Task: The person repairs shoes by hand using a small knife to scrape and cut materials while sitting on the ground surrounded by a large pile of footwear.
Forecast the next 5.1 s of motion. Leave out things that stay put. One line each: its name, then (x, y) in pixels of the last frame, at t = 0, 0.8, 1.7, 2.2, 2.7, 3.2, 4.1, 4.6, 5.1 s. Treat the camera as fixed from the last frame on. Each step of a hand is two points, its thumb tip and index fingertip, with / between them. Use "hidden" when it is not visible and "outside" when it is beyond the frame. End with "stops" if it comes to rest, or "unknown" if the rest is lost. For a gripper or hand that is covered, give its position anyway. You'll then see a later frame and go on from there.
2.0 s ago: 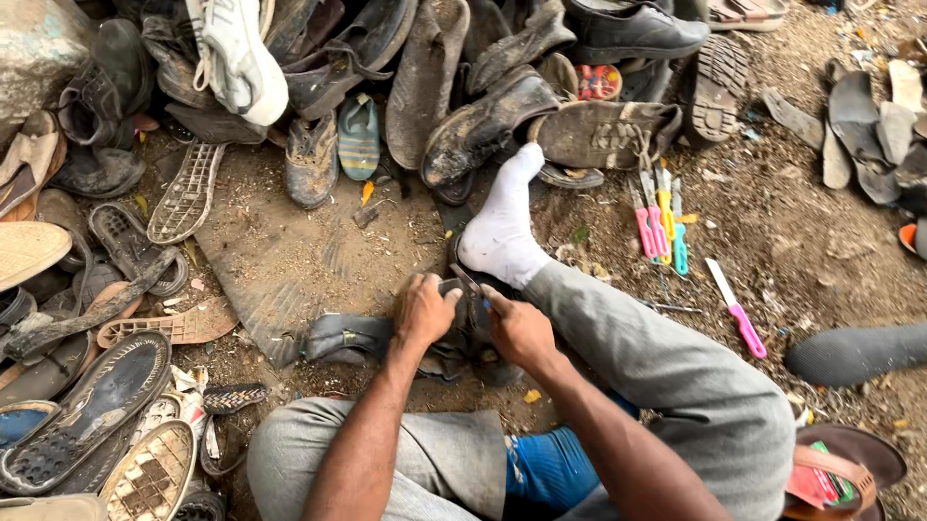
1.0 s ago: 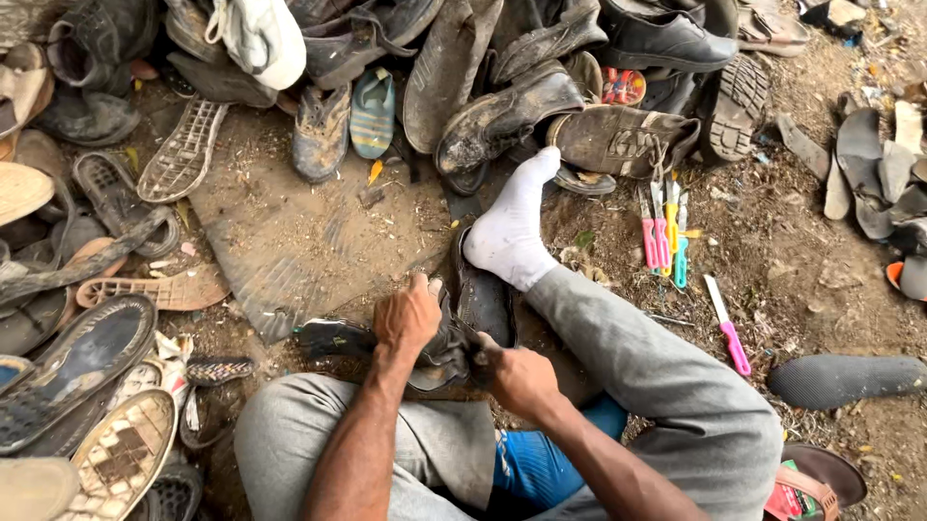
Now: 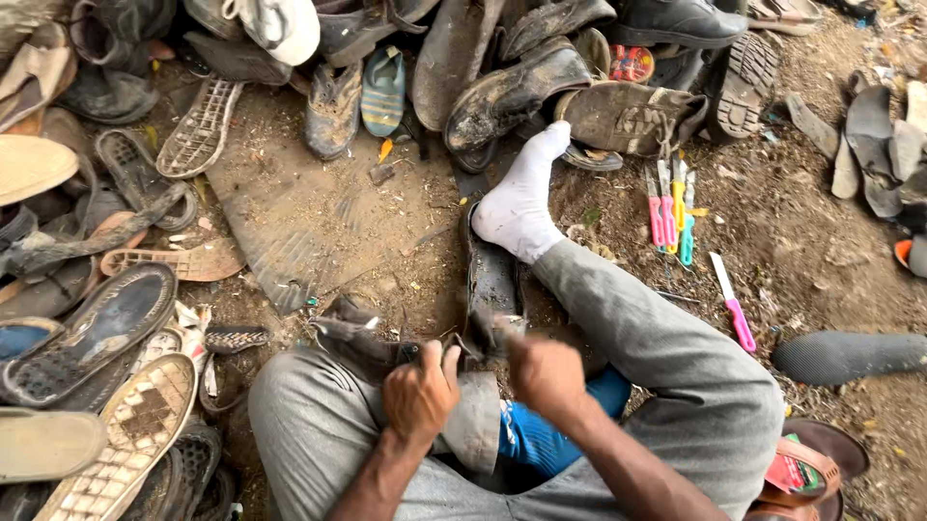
blue-handled knife: (503, 327) (455, 317) (547, 304) (538, 311) (507, 328) (507, 320) (519, 296) (494, 302) (494, 334)
dark shoe upper: (369, 344) (374, 356) (385, 216) stops
black shoe sole: (494, 278) (494, 278) (486, 274) (482, 283) (482, 295) (476, 292) (474, 280) (469, 292) (470, 284)
left hand: (456, 347)/(441, 349) (482, 377)/(463, 374) (528, 334)/(509, 314) (510, 349)/(495, 332) (494, 369)/(483, 353) (476, 368)/(476, 360) (482, 312)/(461, 341) (482, 323)/(469, 349) (473, 320)/(461, 348)
right hand: (510, 356)/(490, 325) (484, 336)/(475, 330) (555, 330)/(558, 304) (547, 337)/(550, 309) (525, 362)/(522, 330) (506, 350)/(519, 327) (507, 330)/(526, 338) (508, 328)/(513, 319) (515, 357)/(513, 343)

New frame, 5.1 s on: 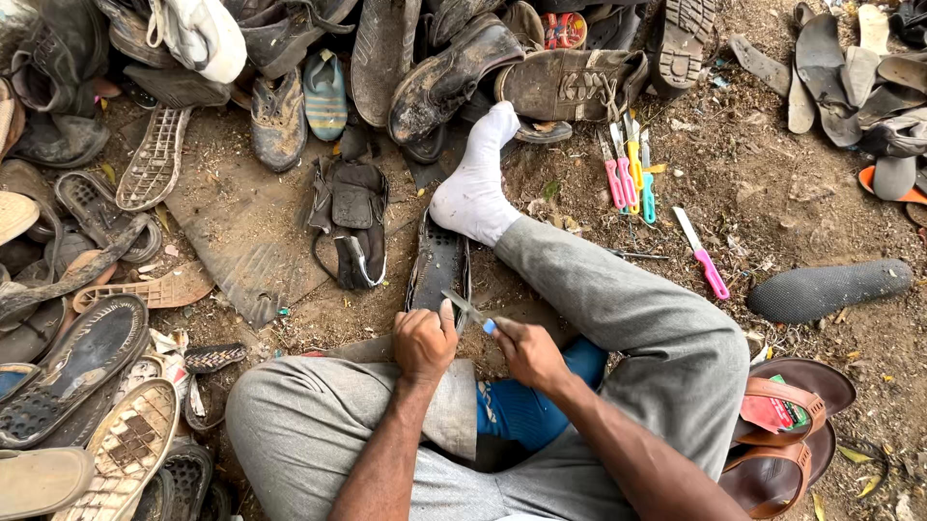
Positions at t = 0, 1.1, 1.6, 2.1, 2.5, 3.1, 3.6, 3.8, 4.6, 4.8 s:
blue-handled knife: (472, 314) (483, 340) (499, 357) (504, 327) (535, 307) (487, 310) (509, 315) (498, 347) (449, 341) (432, 319)
black shoe sole: (440, 269) (456, 273) (468, 272) (467, 276) (468, 271) (483, 263) (498, 257) (489, 254) (432, 278) (433, 275)
left hand: (449, 304)/(441, 332) (446, 288)/(449, 314) (467, 286)/(465, 310) (489, 287)/(483, 296) (499, 326)/(493, 313) (480, 301)/(477, 298) (503, 296)/(504, 291) (493, 303)/(496, 296) (402, 334)/(418, 337) (402, 339)/(413, 342)
right hand: (494, 334)/(492, 321) (476, 366)/(480, 366) (495, 376)/(504, 372) (502, 351)/(509, 350) (533, 330)/(537, 323) (485, 333)/(489, 329) (507, 340)/(507, 334) (494, 374)/(494, 375) (458, 365)/(461, 356) (449, 348)/(451, 343)

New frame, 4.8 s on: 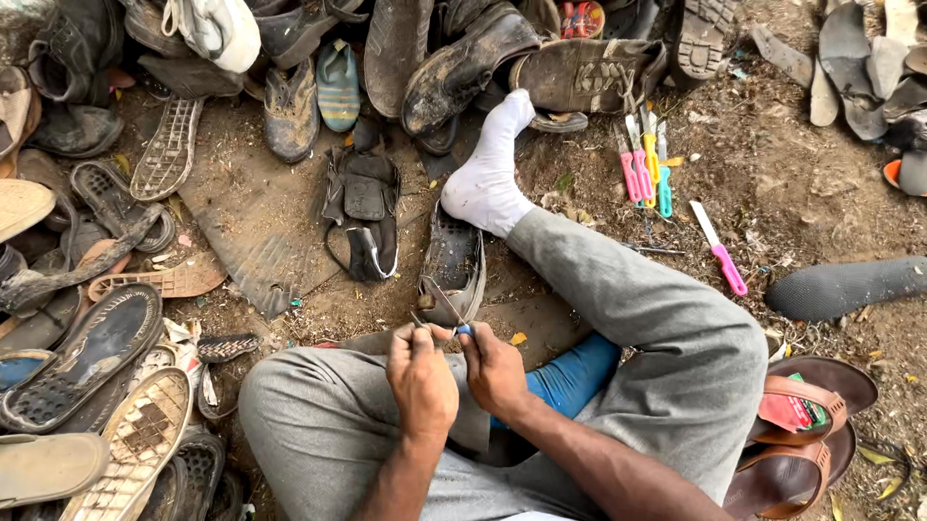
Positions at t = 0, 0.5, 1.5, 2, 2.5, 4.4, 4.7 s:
blue-handled knife: (449, 308) (439, 328) (411, 338) (531, 292) (522, 285) (517, 278) (501, 284)
black shoe sole: (453, 263) (454, 267) (454, 267) (462, 261) (473, 265) (442, 277) (442, 277)
dark scrap strip: (432, 327) (398, 357) (421, 425) (397, 293) stops
left hand: (420, 327)/(431, 331) (379, 351)/(386, 353) (376, 383)/(392, 407) (488, 303)/(468, 299) (492, 323)/(486, 324) (331, 341)/(336, 340) (315, 306)/(313, 309)
right hand: (466, 338)/(468, 332) (453, 356)/(462, 349) (419, 389)/(436, 361) (528, 323)/(527, 325) (523, 311)/(518, 322) (498, 325)/(495, 317) (497, 316)/(496, 313)

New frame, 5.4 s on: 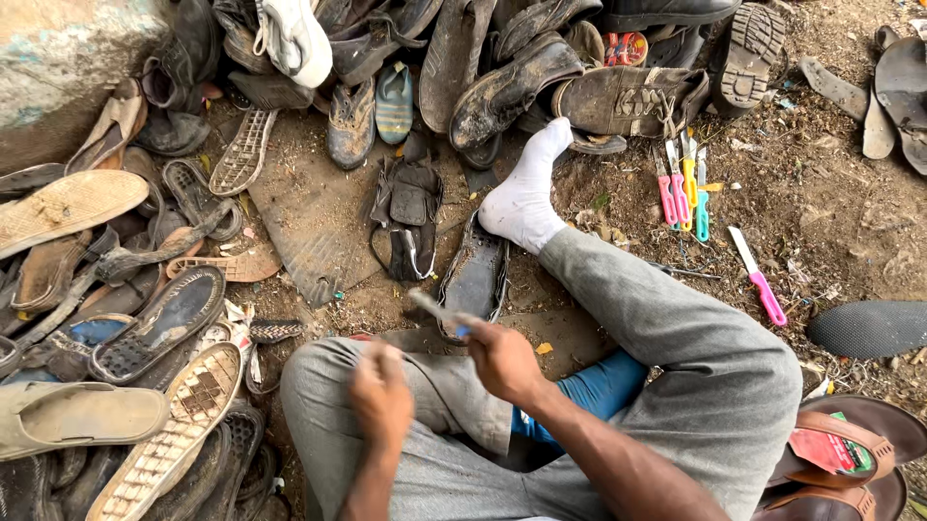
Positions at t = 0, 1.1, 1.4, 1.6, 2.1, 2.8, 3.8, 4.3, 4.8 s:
blue-handled knife: (442, 314) (461, 274) (434, 312) (458, 315) (662, 187) (586, 114) (480, 271) (534, 314) (503, 302)
dark shoe upper: (407, 214) (407, 214) (407, 214) (424, 207) (599, 199) hidden hidden hidden hidden
small worn dark shoe: hidden hidden hidden hidden hidden hidden (452, 226) (456, 265) (455, 242)
left hand: (398, 346)/(375, 345) (171, 300)/(171, 291) (401, 210)/(349, 197) (405, 207)/(401, 201) (379, 195)/(389, 197) (411, 192)/(409, 194) (413, 233)/(418, 235) (418, 248)/(417, 243) (453, 266)/(440, 265)
right hand: (469, 339)/(457, 320) (472, 301)/(475, 283) (461, 318)/(458, 309) (488, 308)/(484, 304) (554, 208)/(551, 198) (608, 123)/(607, 117) (505, 275)/(491, 258) (530, 340)/(536, 338) (513, 331)/(510, 327)

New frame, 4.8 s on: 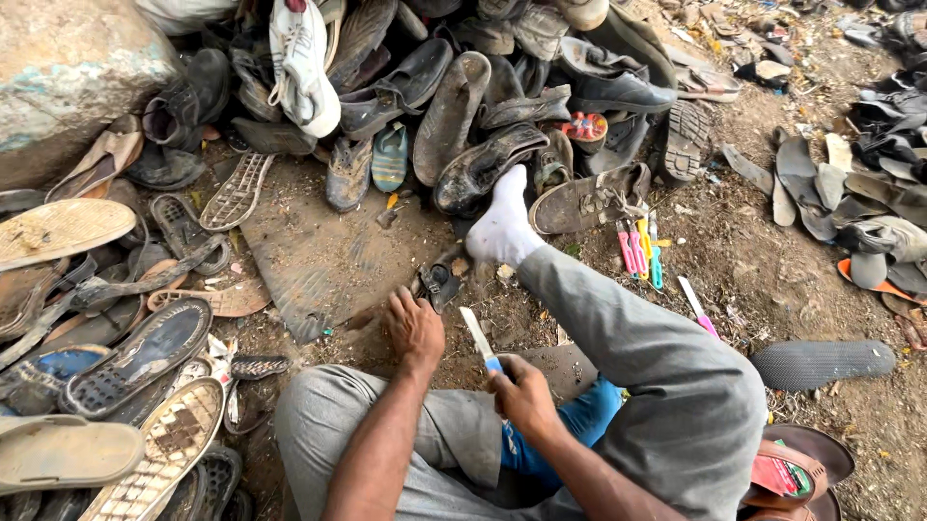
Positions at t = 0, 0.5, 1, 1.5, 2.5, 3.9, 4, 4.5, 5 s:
blue-handled knife: (481, 342) (492, 308) (452, 285) (473, 304) (457, 345) (483, 295) (530, 264) (635, 337) (619, 312)
small worn dark shoe: (433, 285) (433, 273) (427, 272) (431, 273) (451, 280) (475, 308) (487, 304) (494, 299) (480, 288)
small dark blue insole: hidden hidden hidden hidden hidden (487, 279) (503, 262) (591, 354) (788, 88)
left hand: (430, 308)/(418, 307) (438, 297)/(430, 290) (427, 291)/(426, 290) (421, 291)/(417, 299) (443, 302)/(448, 307) (452, 330)/(458, 327) (456, 317)/(464, 321) (499, 349)/(494, 324) (516, 318)/(513, 322)
right hand: (491, 370)/(488, 366) (499, 327)/(498, 322) (466, 303)/(466, 303) (484, 316)/(482, 314) (455, 345)/(459, 346) (495, 307)/(501, 307) (532, 277)/(532, 282) (616, 352)/(621, 364) (622, 317)/(617, 334)

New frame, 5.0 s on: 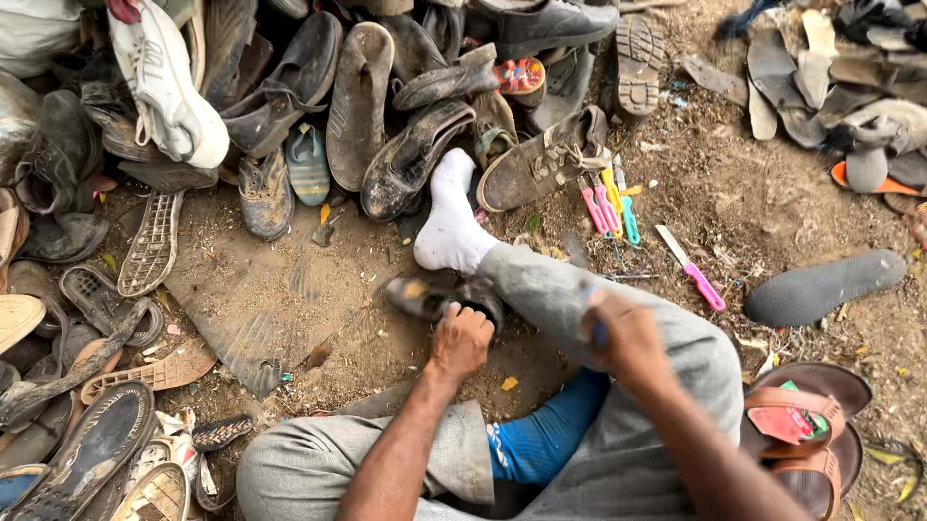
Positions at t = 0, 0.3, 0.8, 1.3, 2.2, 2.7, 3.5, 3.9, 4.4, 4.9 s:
blue-handled knife: (591, 304) (541, 338) (458, 328) (450, 342) (438, 338) (423, 370) (422, 368) (429, 411) (444, 341) (413, 368)
small worn dark shoe: (442, 300) (392, 318) (383, 318) (385, 320) (400, 311) (403, 305) (412, 308) (423, 322) (402, 330) (399, 335)
left hand: (487, 325)/(485, 328) (442, 312)/(447, 312) (441, 309)/(433, 307) (434, 302)/(428, 302) (428, 334)/(420, 325) (392, 316)/(393, 315) (422, 346)/(412, 339) (413, 331)/(422, 339) (397, 343)/(374, 340) (373, 338)/(364, 353)
right hand: (595, 311)/(593, 328) (550, 354)/(535, 356) (466, 339)/(466, 342) (455, 352)/(454, 351) (442, 343)/(441, 344) (433, 378)/(432, 374) (432, 375)/(435, 393) (434, 432)/(439, 436) (454, 364)/(453, 362) (427, 386)/(419, 381)

